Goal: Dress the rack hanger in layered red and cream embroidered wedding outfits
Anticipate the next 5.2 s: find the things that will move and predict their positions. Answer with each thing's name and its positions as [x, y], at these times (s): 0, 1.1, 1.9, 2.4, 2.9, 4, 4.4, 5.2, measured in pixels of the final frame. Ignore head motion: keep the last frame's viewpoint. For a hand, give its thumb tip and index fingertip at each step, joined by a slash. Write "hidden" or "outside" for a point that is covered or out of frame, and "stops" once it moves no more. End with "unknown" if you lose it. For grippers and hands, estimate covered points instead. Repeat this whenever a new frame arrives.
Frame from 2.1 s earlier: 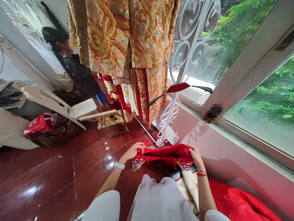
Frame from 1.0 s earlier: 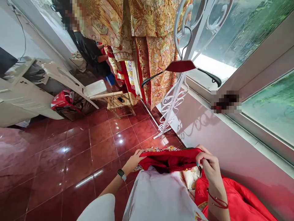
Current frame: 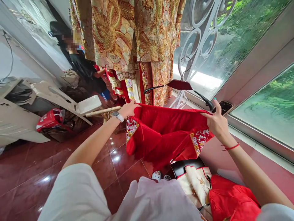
red embroidered skirt: [166, 132] [176, 121] [174, 123] [176, 118] [180, 116] [160, 116] [168, 123] [172, 121]
left hand: [132, 114]/[141, 107] [160, 94]/[153, 94] [164, 93]/[161, 95] [164, 93]/[162, 95] [164, 93]/[162, 94] [138, 74]/[147, 71] [165, 103]/[166, 92] [152, 98]/[153, 88]
right hand: [207, 118]/[200, 115] [218, 110]/[205, 106] [219, 96]/[218, 93] [218, 96]/[212, 97] [216, 77]/[206, 77] [195, 102]/[192, 102] [192, 100]/[191, 96] [192, 100]/[192, 98]

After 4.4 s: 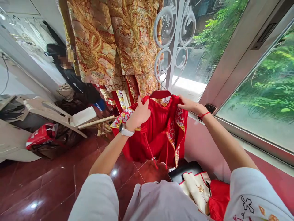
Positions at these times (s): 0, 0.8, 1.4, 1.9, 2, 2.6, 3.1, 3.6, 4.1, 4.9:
red embroidered skirt: [155, 129] [159, 127] [158, 123] [159, 124] [160, 124] [160, 126] [160, 128] [160, 127] [160, 126] [158, 129]
left hand: [149, 110]/[150, 101] [138, 106]/[140, 97] [151, 131]/[152, 124] unknown
right hand: [176, 106]/[176, 102] [176, 106]/[176, 103] [159, 128]/[157, 121] [156, 135]/[154, 129] [151, 136]/[149, 131] [153, 150]/[155, 151] [157, 154]/[157, 151] [157, 159]/[159, 161] [160, 138]/[165, 140] [158, 124]/[162, 127]

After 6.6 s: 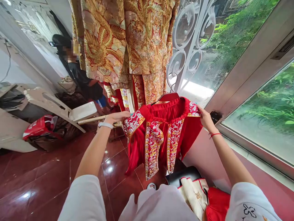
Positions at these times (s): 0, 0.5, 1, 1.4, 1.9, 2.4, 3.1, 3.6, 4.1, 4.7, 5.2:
red embroidered skirt: [163, 134] [158, 130] [164, 125] [170, 131] [168, 134] [163, 132] [165, 133] [168, 133] [167, 131] [161, 130] [163, 130]
left hand: [133, 117]/[133, 116] [147, 107]/[142, 112] [138, 89]/[136, 95] [163, 108]/[162, 111] [136, 111]/[139, 113] unknown
right hand: [201, 117]/[195, 105] [182, 108]/[189, 98] [195, 95]/[190, 92] [196, 96]/[189, 96] [199, 103]/[191, 102] [195, 103]/[190, 105] [196, 106]/[192, 106] [200, 109]/[193, 106] [192, 102]/[187, 98] [188, 119]/[188, 110] [179, 143]/[176, 139]

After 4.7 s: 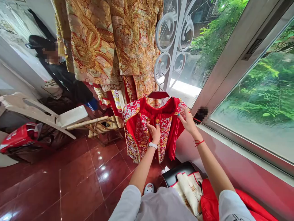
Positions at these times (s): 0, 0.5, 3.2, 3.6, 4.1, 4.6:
red embroidered skirt: [154, 128] [156, 127] [153, 131] [155, 132] [158, 134] [160, 132]
left hand: [156, 126]/[152, 122] [161, 128]/[161, 130] [127, 101]/[127, 102] [161, 126]/[161, 123] [160, 127]/[157, 132] [156, 128]/[154, 136]
right hand: [178, 115]/[177, 107] [171, 138]/[168, 134] [156, 115]/[158, 119] [154, 115]/[157, 118] [156, 107]/[156, 114] [174, 126]/[179, 119]

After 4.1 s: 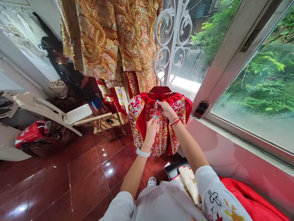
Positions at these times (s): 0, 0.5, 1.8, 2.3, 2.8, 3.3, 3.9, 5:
left hand: [160, 116]/[158, 122] [157, 117]/[155, 125] [165, 117]/[159, 125] [152, 109]/[153, 113] [159, 101]/[163, 102] [106, 98]/[100, 94] [134, 114]/[131, 108] [156, 104]/[158, 99]
right hand: [157, 100]/[157, 106] [174, 118]/[179, 111] [159, 110]/[152, 108] [159, 108]/[153, 109] [162, 108]/[158, 111] [169, 108]/[165, 111] [173, 109]/[166, 109] [171, 100]/[169, 101]

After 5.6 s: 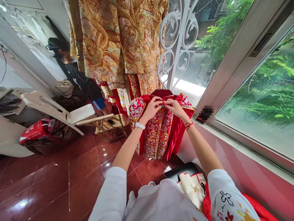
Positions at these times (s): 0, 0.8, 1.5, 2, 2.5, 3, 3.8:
left hand: [163, 106]/[166, 105] [155, 106]/[154, 109] [134, 96]/[135, 94] [134, 102]/[129, 107] [137, 99]/[139, 97] [146, 100]/[144, 98] [143, 97]/[143, 96]
right hand: [162, 105]/[161, 107] [171, 103]/[174, 107] [182, 111]/[187, 99] [197, 102]/[193, 100] [183, 105]/[185, 98] [182, 104]/[180, 106] [184, 102]/[186, 105]

